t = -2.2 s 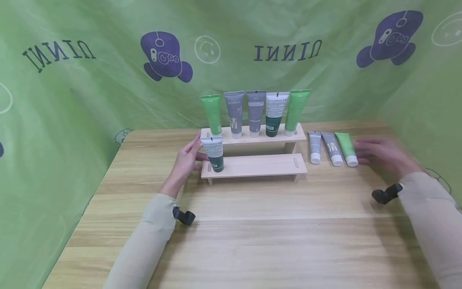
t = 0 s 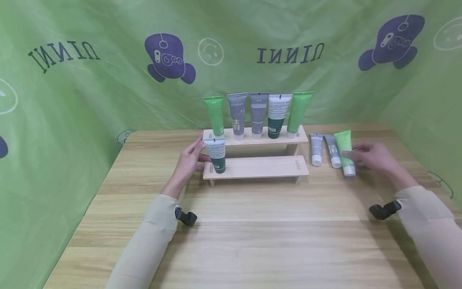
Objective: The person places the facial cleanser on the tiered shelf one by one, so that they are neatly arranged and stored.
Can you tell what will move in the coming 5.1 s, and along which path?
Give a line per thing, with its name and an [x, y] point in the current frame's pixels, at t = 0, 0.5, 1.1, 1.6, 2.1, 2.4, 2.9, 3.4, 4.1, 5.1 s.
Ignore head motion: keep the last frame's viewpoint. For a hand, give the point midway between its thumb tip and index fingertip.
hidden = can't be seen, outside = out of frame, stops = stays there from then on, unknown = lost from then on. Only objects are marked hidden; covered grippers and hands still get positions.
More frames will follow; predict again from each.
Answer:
light green cleanser tube: [346, 153] [337, 155] [312, 159] [281, 161] [262, 156] [255, 155] [245, 154] [240, 153] stops
right hand: [349, 150] [341, 154] [314, 161] [284, 162] [264, 157] [256, 156] [246, 154] [241, 154] [241, 153] [288, 164]

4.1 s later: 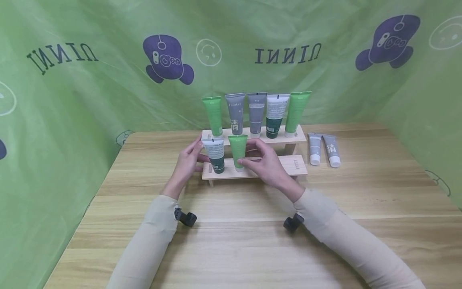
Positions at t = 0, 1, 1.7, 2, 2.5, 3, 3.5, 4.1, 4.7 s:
gray tube with large character: [332, 150] [332, 150] [332, 150] [332, 150] [332, 150] [332, 150] [326, 147] [322, 146] [324, 150]
right hand: [240, 153] [286, 164] [334, 167] [347, 163] [353, 153] [348, 144] [338, 147] [330, 148] [334, 153]

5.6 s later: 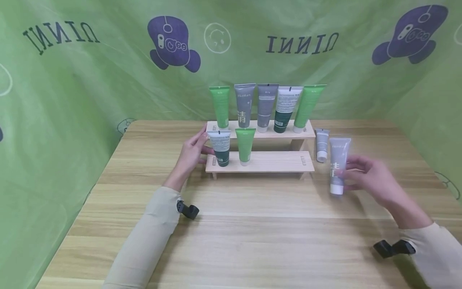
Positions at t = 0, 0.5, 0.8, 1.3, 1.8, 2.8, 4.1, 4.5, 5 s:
gray tube with large character: [339, 165] [318, 170] [303, 166] [282, 155] [270, 146] stops
right hand: [341, 168] [321, 172] [304, 170] [282, 159] [271, 149] [269, 149] [281, 151] [306, 153] [330, 145]

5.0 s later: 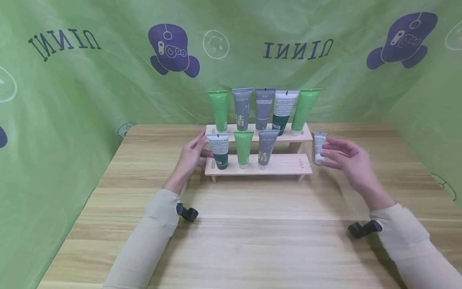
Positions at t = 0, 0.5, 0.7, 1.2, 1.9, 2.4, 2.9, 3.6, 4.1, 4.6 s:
gray tube with small print: [320, 148] [320, 148] [320, 148] [320, 148] [319, 148] [318, 148] [321, 149] [328, 152] [334, 152] [325, 150]
right hand: [326, 147] [333, 140] [332, 139] [330, 141] [323, 145] [320, 145] [323, 146] [328, 149] [333, 151] [320, 151]

